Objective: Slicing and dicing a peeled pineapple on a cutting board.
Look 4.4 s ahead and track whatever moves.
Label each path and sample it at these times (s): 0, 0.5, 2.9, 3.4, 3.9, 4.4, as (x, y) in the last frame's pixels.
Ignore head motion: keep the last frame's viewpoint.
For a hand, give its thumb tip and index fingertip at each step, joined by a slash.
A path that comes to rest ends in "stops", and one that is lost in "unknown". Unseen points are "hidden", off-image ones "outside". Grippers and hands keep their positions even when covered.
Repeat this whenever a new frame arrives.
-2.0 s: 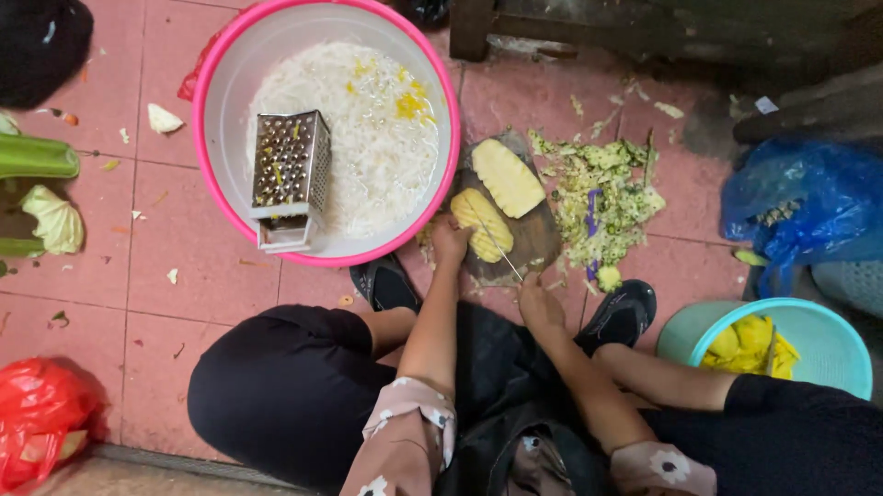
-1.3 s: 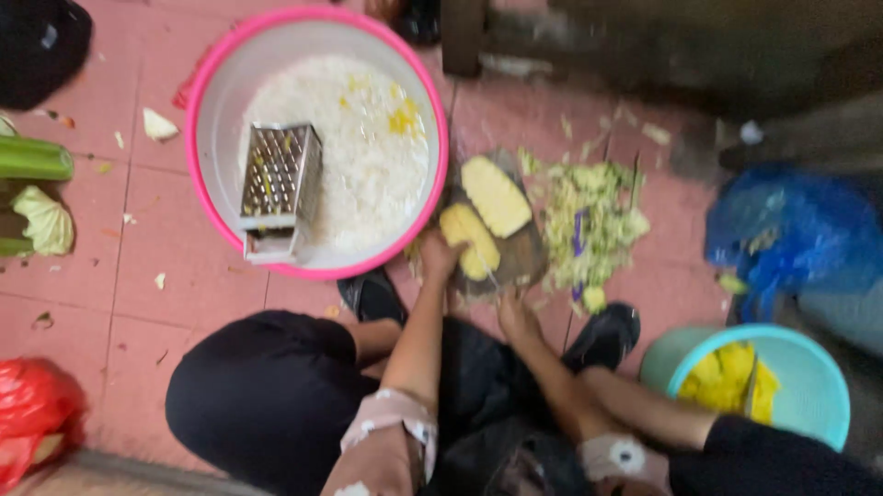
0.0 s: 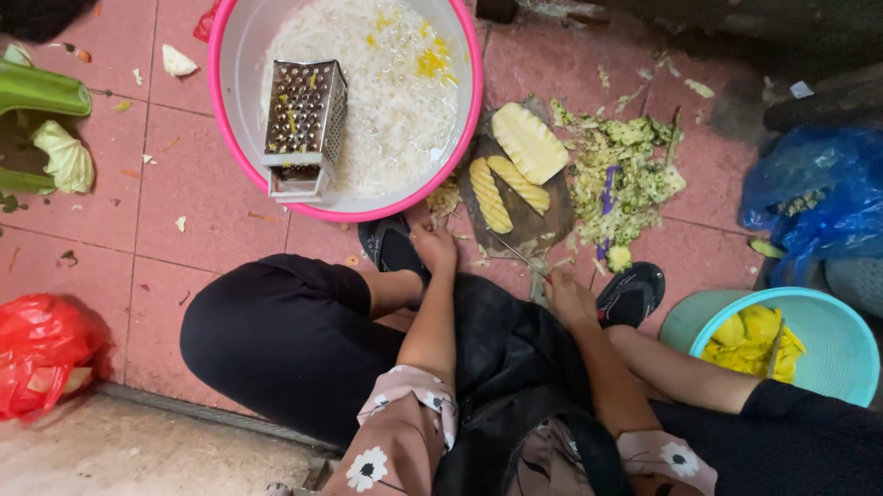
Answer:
red-handled kitchen knife: (526, 260) (527, 263) (397, 195) (314, 218) outside (590, 172)
green plastic stool: (33, 107) (33, 107) outside outside (198, 132) (224, 215)
metal box grater: (304, 124) (304, 124) (304, 124) (304, 124) (477, 22) outside
left hand: (444, 221)/(428, 226) (444, 224)/(434, 222) outside/(11, 161) outside outside (16, 95)/(27, 74)
right hand: (545, 284)/(556, 283) (541, 281)/(552, 281) (410, 223)/(404, 199) (344, 224)/(343, 208) outside (578, 183)/(588, 187)

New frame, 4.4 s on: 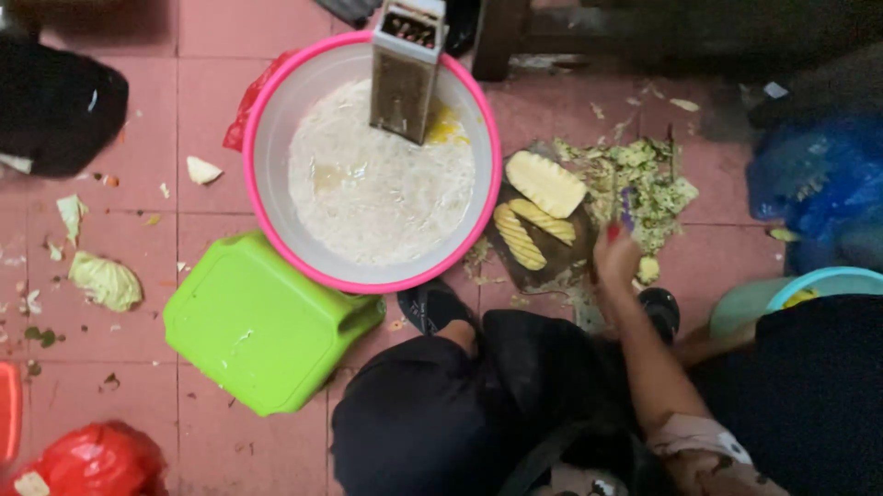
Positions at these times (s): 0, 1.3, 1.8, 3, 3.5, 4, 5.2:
red-handled kitchen knife: (614, 214) (600, 279) (584, 275) (782, 89) (557, 124) (156, 208) (221, 219)
wooden cutting board: (545, 231) (545, 231) (545, 231) (636, 193) (423, 200) (48, 354) (254, 353)
peeled pineapple half: (545, 183) (545, 183) (545, 183) (674, 108) (443, 30) hidden (222, 298)
long grooved pineapple wedge: (544, 220) (544, 220) (544, 220) (649, 185) (418, 151) outside (256, 347)
grooved pineapple piece: (519, 237) (519, 237) (519, 237) (587, 189) (332, 159) outside (283, 350)
left hand: (75, 262)/(80, 236) (565, 315)/(564, 304) (519, 302)/(527, 305) (561, 212)/(559, 212) (286, 251)/(336, 221) outside (254, 391)/(193, 388)
right hand: (604, 227)/(613, 227) (595, 311)/(608, 298) (571, 311)/(588, 295) (723, 148)/(741, 129) (503, 30)/(510, 41) (15, 175)/(59, 199) (237, 267)/(242, 244)

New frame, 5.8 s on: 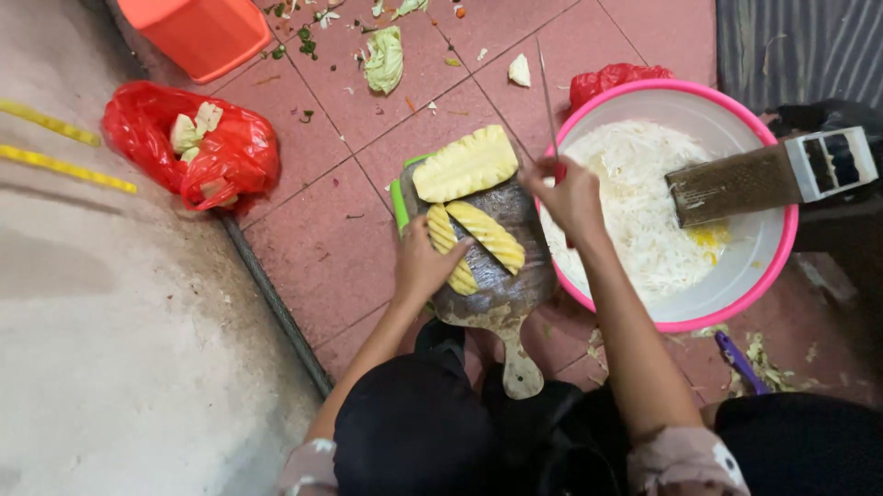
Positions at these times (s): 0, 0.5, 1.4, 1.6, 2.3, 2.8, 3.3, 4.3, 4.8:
red-handled kitchen knife: (553, 138) (518, 223) (502, 289) (502, 288) (499, 267) (499, 272) (502, 285) (486, 262) (485, 262)
grooved pineapple piece: (450, 251) (464, 264) (478, 275) (482, 276) (476, 251) (476, 256) (473, 257) (487, 252) (492, 256)
left hand: (467, 236)/(428, 213) (451, 275)/(446, 226) (470, 294)/(460, 274) (470, 295)/(458, 269) (471, 264)/(457, 237) (472, 270)/(464, 242) (470, 270)/(458, 243) (465, 265)/(455, 242) (474, 261)/(465, 241)
right hand: (520, 181)/(536, 167) (523, 265)/(542, 255) (518, 322)/(528, 329) (511, 314)/(526, 318) (505, 299)/(518, 303) (513, 312)/(525, 315) (521, 326)/(529, 329) (494, 284)/(496, 283) (498, 287)/(494, 286)

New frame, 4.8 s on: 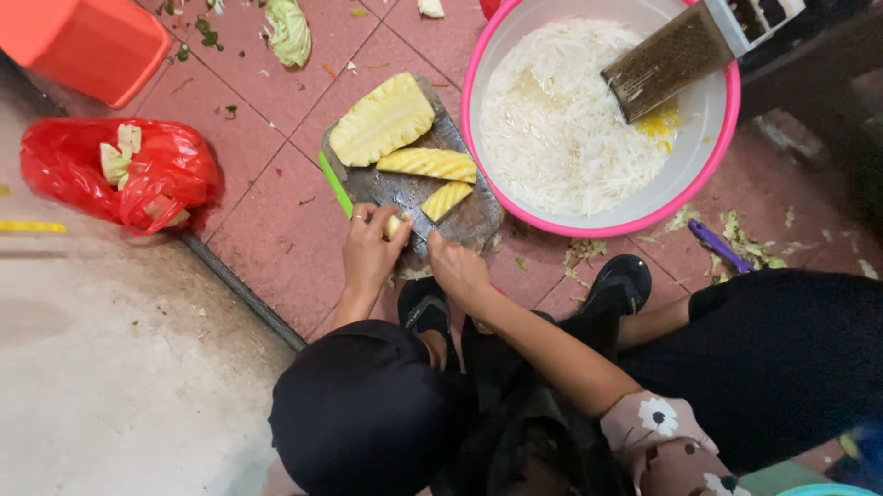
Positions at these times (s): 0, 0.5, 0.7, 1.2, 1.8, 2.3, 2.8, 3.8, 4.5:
red-handled kitchen knife: (424, 231) (510, 241) (552, 225) (614, 220) (643, 245) (596, 232) (489, 253) (467, 271) (450, 259)
short pineapple chunk: (446, 200) (446, 200) (446, 200) (446, 200) (442, 211) (439, 219) (430, 249) stops
left hand: (409, 233)/(394, 216) (398, 177)/(378, 181) (429, 196)/(421, 181) (420, 237)/(423, 227) (466, 238)/(451, 226) (441, 234)/(424, 212) (446, 252)/(422, 234) (443, 260)/(430, 238) (437, 263)/(425, 243)
right hand: (442, 253)/(439, 253) (521, 277)/(534, 275) (555, 266)/(561, 267) (607, 259)/(604, 260) (628, 285)/(622, 289) (585, 279)/(580, 293) (503, 292)/(515, 294) (493, 299)/(499, 304) (475, 271)/(471, 275)

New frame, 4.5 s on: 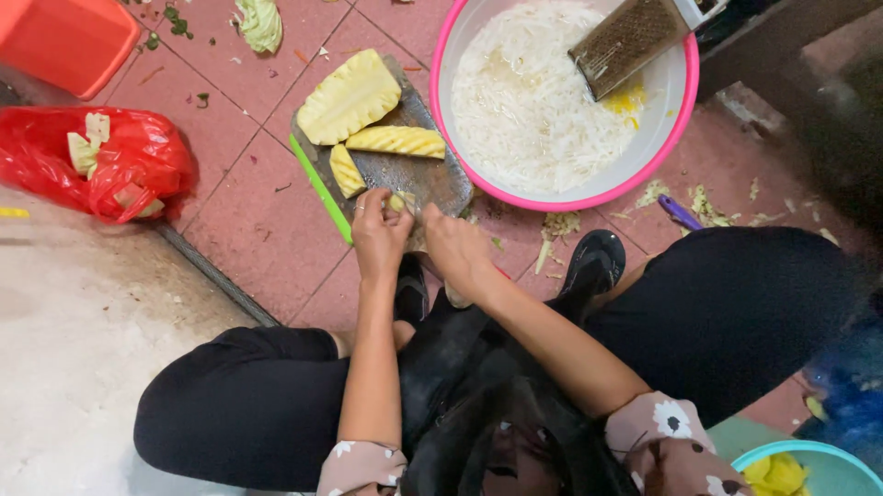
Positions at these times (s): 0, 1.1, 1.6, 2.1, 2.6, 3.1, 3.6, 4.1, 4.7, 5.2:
red-handled kitchen knife: (418, 214) (484, 240) (563, 223) (457, 204) (459, 237) (462, 243) (453, 242) (442, 230) (448, 226) (466, 243)
short pineapple chunk: (396, 204) (413, 218) (492, 221) (432, 235) (428, 225) (428, 227) (427, 224) (427, 223) (424, 215) (436, 219)
left hand: (405, 217)/(392, 196) (413, 202)/(403, 192) (494, 236)/(494, 216) (431, 244)/(405, 224) (441, 236)/(406, 220) (435, 232)/(413, 225) (433, 237)/(421, 229) (432, 239)/(421, 230) (426, 229)/(413, 222) (437, 228)/(424, 221)
right hand: (443, 224)/(439, 228) (507, 284)/(509, 281) (559, 255)/(567, 260) (472, 249)/(484, 248) (474, 270)/(484, 271) (481, 279)/(495, 283) (478, 279)/(487, 282) (464, 264)/(475, 269) (463, 248)/(473, 243) (478, 266)/(493, 268)

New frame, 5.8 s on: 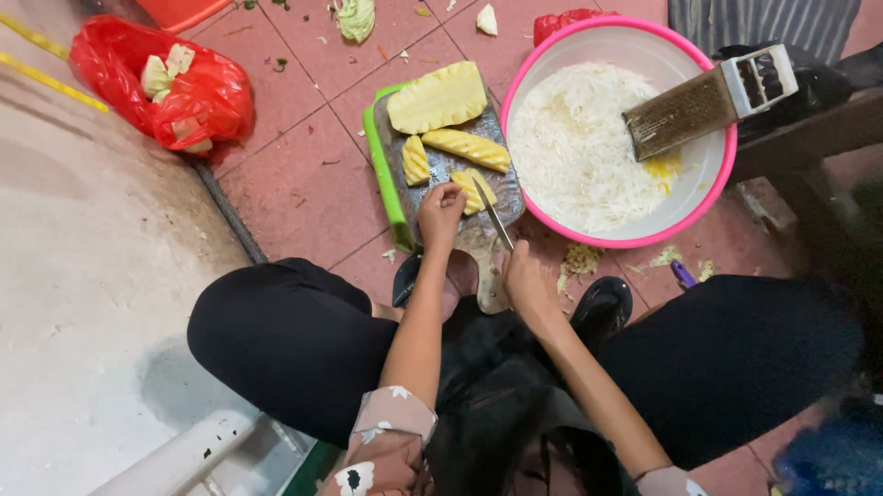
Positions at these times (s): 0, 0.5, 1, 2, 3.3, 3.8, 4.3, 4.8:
red-handled kitchen knife: (497, 220) (486, 224) (469, 198) (479, 219) (561, 214) (518, 212) (507, 211) (496, 181)
short pineapple chunk: (473, 190) (472, 189) (472, 188) (472, 185) (481, 195) (486, 174) stops
left hand: (467, 199)/(460, 192) (466, 197)/(459, 190) (461, 198)/(455, 192) (467, 209)/(452, 188) (473, 186)/(499, 172) (487, 189)/(480, 166) (485, 182)/(486, 167) (484, 181)/(487, 168)
right hand: (506, 261)/(518, 267) (498, 258)/(507, 264) (481, 228)/(487, 233) (499, 255)/(504, 255) (560, 248)/(566, 259) (518, 243)/(526, 245) (512, 244)/(521, 245) (507, 222)/(511, 224)

